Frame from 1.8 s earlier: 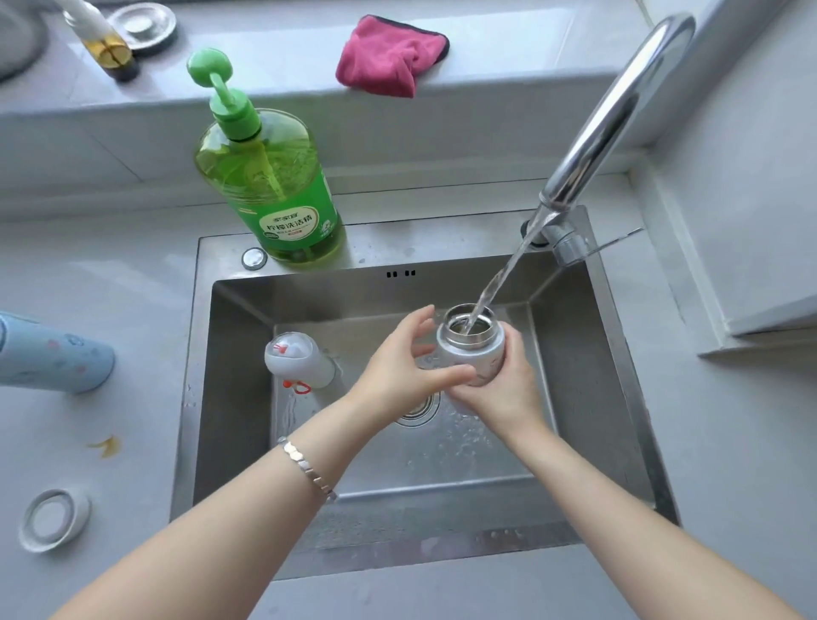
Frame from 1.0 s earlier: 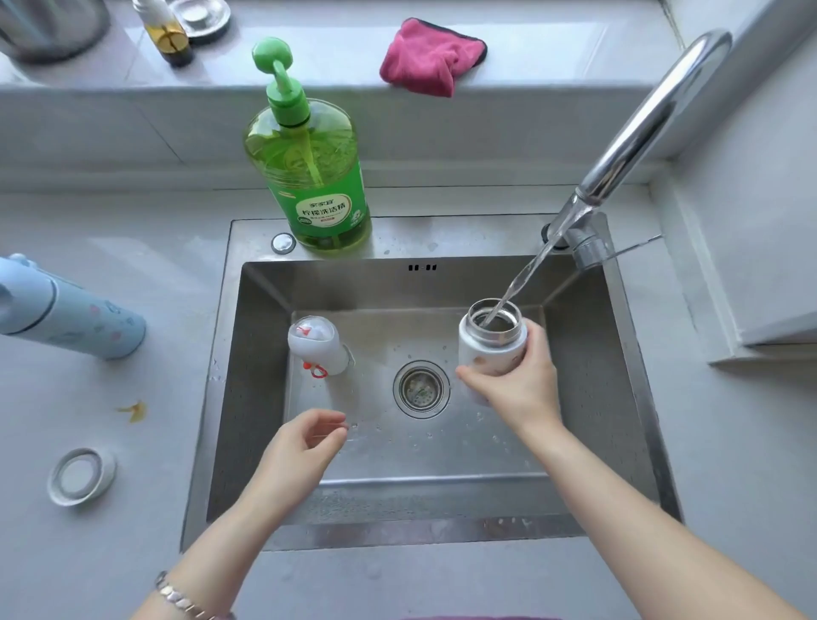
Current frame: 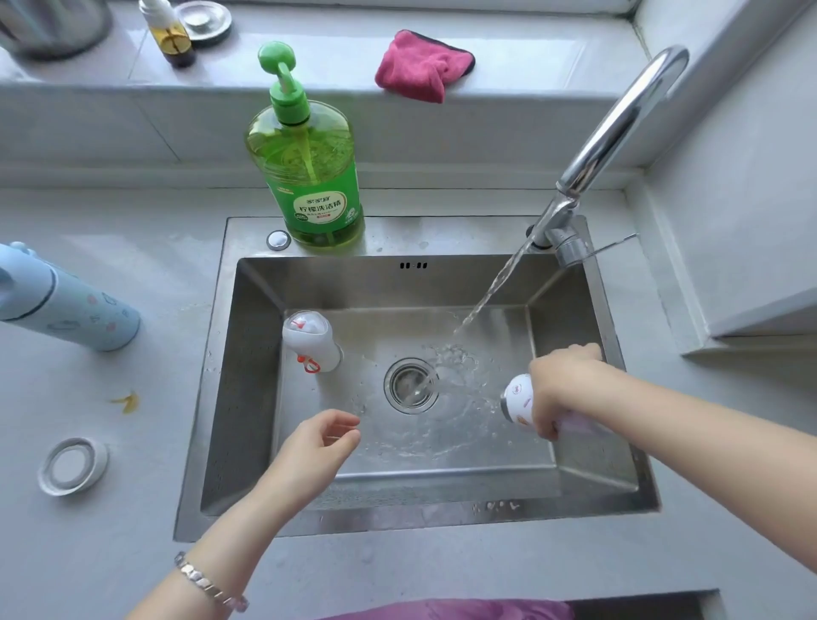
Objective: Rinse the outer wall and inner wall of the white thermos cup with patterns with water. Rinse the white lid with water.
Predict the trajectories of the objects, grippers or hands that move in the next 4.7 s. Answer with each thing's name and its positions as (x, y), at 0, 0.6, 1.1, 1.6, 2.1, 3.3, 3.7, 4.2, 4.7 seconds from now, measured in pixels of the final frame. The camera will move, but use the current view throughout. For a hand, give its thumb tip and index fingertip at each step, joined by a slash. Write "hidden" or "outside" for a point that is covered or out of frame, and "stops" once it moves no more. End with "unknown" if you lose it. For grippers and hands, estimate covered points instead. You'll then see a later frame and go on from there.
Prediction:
white patterned thermos cup: (551, 405) (461, 362) (465, 346) (446, 343) (441, 346) (417, 448) (191, 432) (13, 408) (46, 433)
left hand: (358, 430)/(363, 422) (341, 431)/(347, 423) (499, 366)/(482, 310) (488, 347)/(474, 302) (486, 357)/(475, 313) (234, 487)/(229, 460) (128, 475)/(80, 435) outside (203, 389)/(194, 342)
right hand: (543, 430)/(542, 391) (434, 387)/(470, 329) (444, 380)/(466, 318) (632, 228)/(605, 248) (629, 245)/(606, 258) (382, 492)/(398, 448) (90, 536)/(122, 404) (213, 467)/(216, 424) (303, 436)/(302, 417)

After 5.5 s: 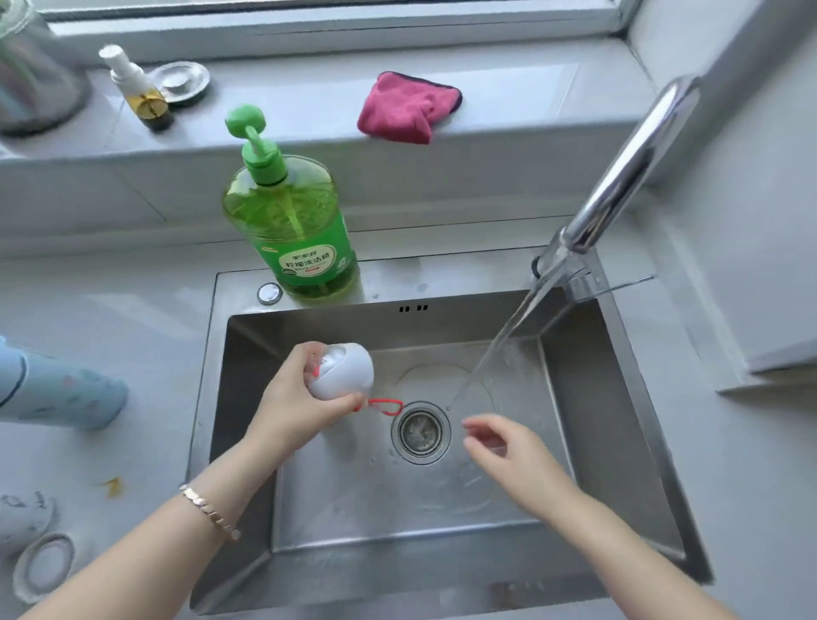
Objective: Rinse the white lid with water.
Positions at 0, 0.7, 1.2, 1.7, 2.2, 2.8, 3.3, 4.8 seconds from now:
white lid with red loop: (341, 372) (518, 325) (548, 349) (513, 334) (535, 347) (488, 329) (548, 346) (494, 345)
left hand: (368, 400)/(336, 353) (542, 309)/(524, 302) (559, 324)/(572, 312) (496, 297)/(528, 318) (511, 315)/(535, 331) (517, 356)/(498, 278) (515, 351)/(527, 323) (400, 405)/(412, 394)
right hand: (463, 438)/(454, 424) (549, 298)/(516, 319) (548, 307)/(523, 360) (475, 347)/(504, 296) (533, 386)/(553, 320) (489, 389)/(479, 324) (562, 361)/(527, 319) (505, 316)/(468, 343)

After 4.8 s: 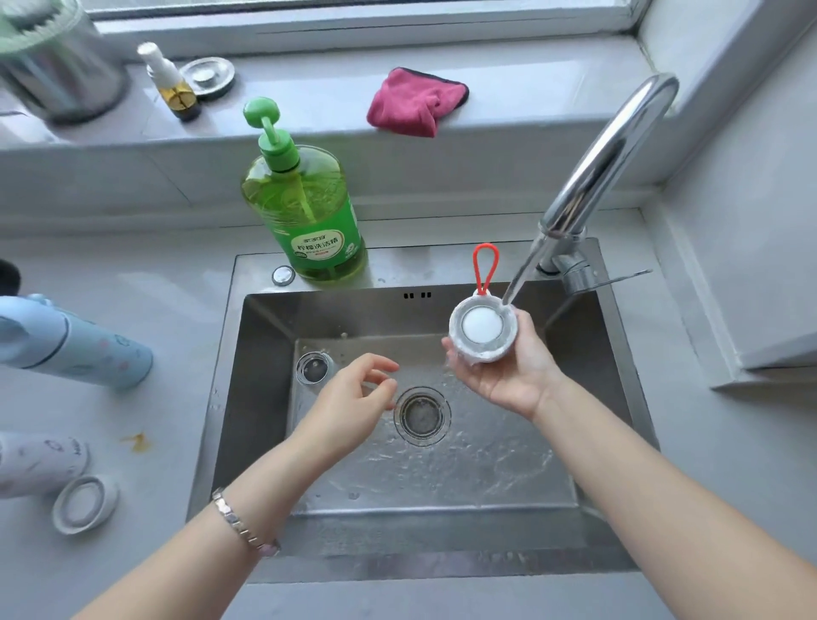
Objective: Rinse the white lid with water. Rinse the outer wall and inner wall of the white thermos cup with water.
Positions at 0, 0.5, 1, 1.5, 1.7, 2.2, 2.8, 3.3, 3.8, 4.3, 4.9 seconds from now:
white lid with red loop: (483, 327) (452, 423) (189, 528) outside outside outside hidden hidden hidden hidden hidden
plain white thermos cup: (318, 372) (318, 372) (318, 372) (318, 372) (318, 372) (318, 372) (318, 378) (440, 353) (525, 336) (454, 326) (453, 343)
left hand: (392, 378)/(402, 368) (340, 468)/(332, 432) (223, 568)/(194, 465) outside outside (2, 480)/outside (314, 385)/(319, 372) (398, 340)/(405, 341) (470, 291)/(476, 316) (385, 298)/(402, 326) (382, 331)/(404, 342)
right hand: (495, 301)/(457, 324) (423, 448)/(457, 358) (149, 561)/(188, 434) (230, 491)/(206, 493) (251, 486)/(228, 487) (280, 476)/(263, 477) (421, 447)/(414, 443) (508, 374)/(502, 369) (587, 309)/(578, 304) (515, 287)/(501, 303) (523, 268)/(497, 299)

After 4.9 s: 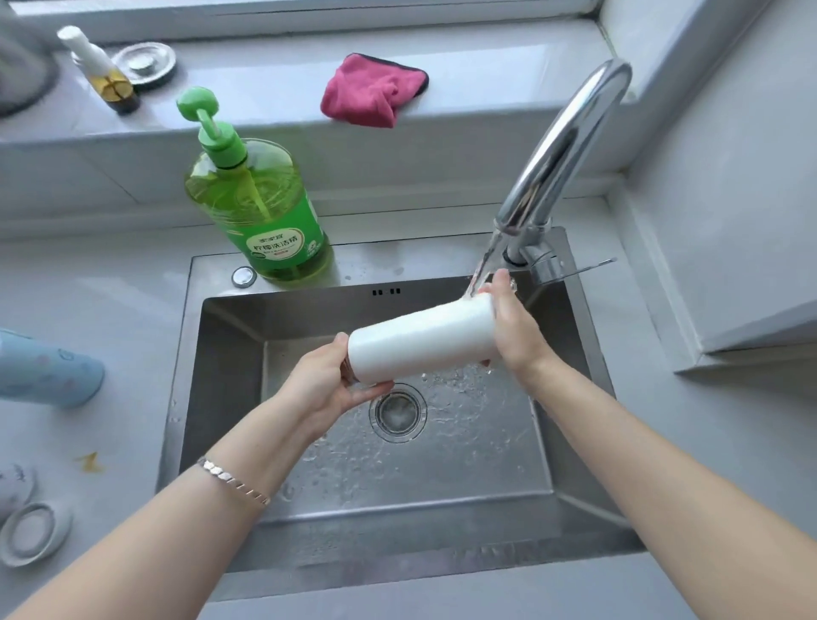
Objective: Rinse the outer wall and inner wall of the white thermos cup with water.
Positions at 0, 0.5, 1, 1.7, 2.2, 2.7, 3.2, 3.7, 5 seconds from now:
plain white thermos cup: (421, 341) (487, 339) (517, 364) (486, 340) (402, 331) (424, 321) (482, 335) (469, 336) (583, 399)
left hand: (347, 333)/(370, 344) (447, 280)/(461, 298) (493, 290)/(475, 283) (445, 253)/(445, 277) (326, 324)/(335, 350) (342, 263)/(354, 289) (478, 303)/(472, 280) (323, 423)/(333, 420) (337, 463)/(347, 458)
right hand: (487, 263)/(462, 296) (476, 379)/(487, 326) (488, 387)/(486, 324) (450, 352)/(444, 326) (450, 261)/(438, 292) (494, 289)/(474, 307) (449, 369)/(476, 307) (436, 355)/(466, 313) (549, 436)/(543, 383)

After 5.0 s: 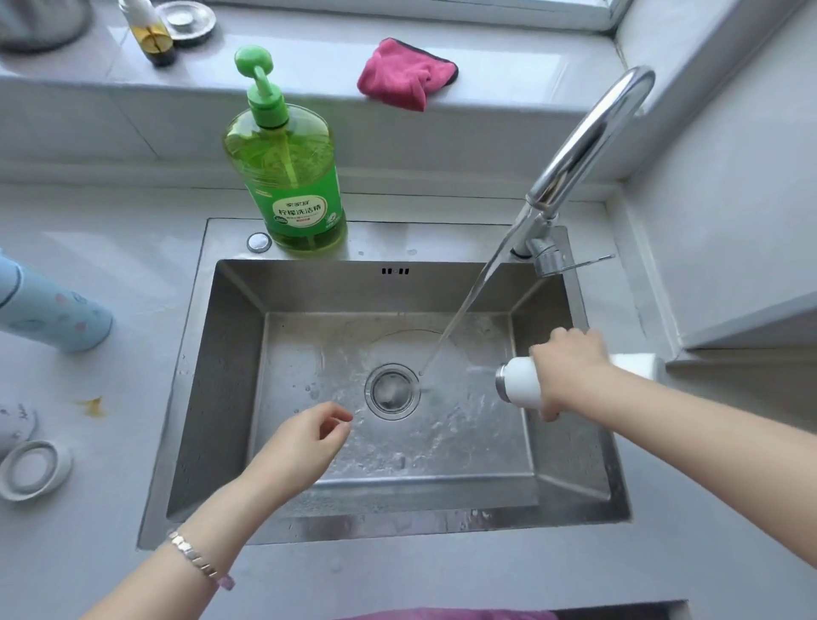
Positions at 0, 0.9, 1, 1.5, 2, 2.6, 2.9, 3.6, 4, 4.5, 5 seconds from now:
plain white thermos cup: (574, 380) (490, 310) (486, 309) (472, 306) (487, 386) (454, 385) (458, 394) (539, 375) (492, 347) (477, 297) (474, 305)
chrome faucet lever: (587, 263) (587, 263) (587, 263) (587, 263) (587, 263) (587, 263) (587, 263) (587, 263) (587, 263) (587, 263) (589, 245)
left hand: (348, 418)/(356, 416) (498, 329)/(488, 276) (494, 327)/(485, 274) (457, 333)/(432, 272) (463, 373)/(458, 347) (348, 327)/(381, 309) (353, 366)/(376, 362) (414, 404)/(395, 376) (505, 326)/(470, 287) (496, 321)/(486, 268) (489, 336)/(487, 279)
right hand: (545, 408)/(541, 362) (459, 334)/(486, 291) (454, 334)/(484, 289) (444, 326)/(472, 286) (545, 359)/(521, 359) (521, 351)/(526, 336) (495, 345)/(500, 308) (574, 327)/(578, 306) (518, 364)/(493, 374) (570, 292)/(600, 274) (572, 264)/(608, 229)

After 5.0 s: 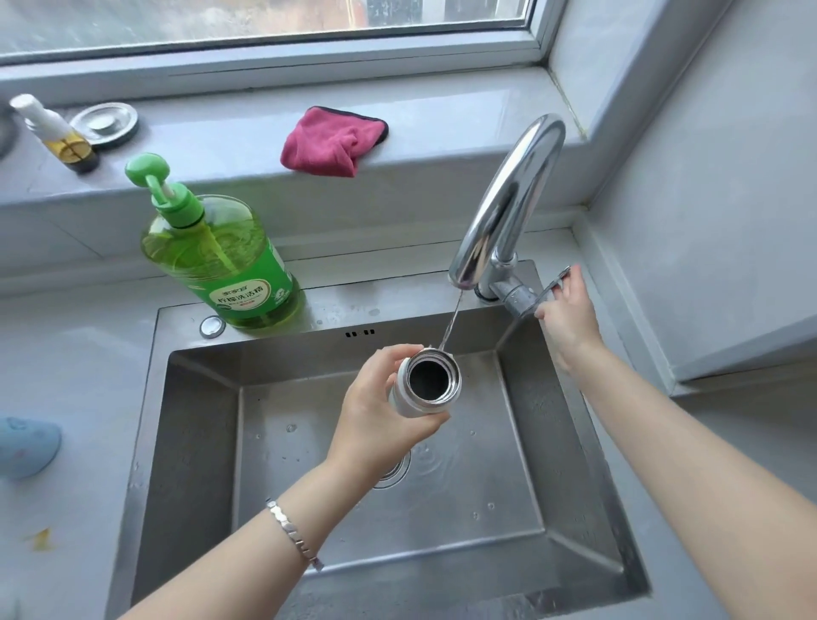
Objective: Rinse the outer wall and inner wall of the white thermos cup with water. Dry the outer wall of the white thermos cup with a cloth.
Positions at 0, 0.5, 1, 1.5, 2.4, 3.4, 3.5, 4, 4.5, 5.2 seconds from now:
plain white thermos cup: (424, 386) (411, 508) (415, 539) (448, 536) (333, 509) (217, 361) (197, 396) (200, 539) outside outside
pink cloth: (331, 141) (331, 141) (331, 141) (331, 141) (331, 141) (289, 177) (301, 299) (229, 590) outside outside
left hand: (446, 416)/(431, 357) (408, 559)/(403, 465) outside/(218, 605) outside (239, 533)/(238, 514) (183, 357)/(183, 355) (174, 395)/(180, 397) (134, 512)/(167, 528) outside outside
right hand: (536, 310)/(570, 265) (380, 537)/(397, 465) (375, 576)/(395, 510) (431, 585)/(431, 507) (330, 558)/(323, 456) (314, 164)/(310, 155) (309, 242)/(321, 248) (210, 611)/(180, 516) outside/(109, 543) outside/(32, 584)

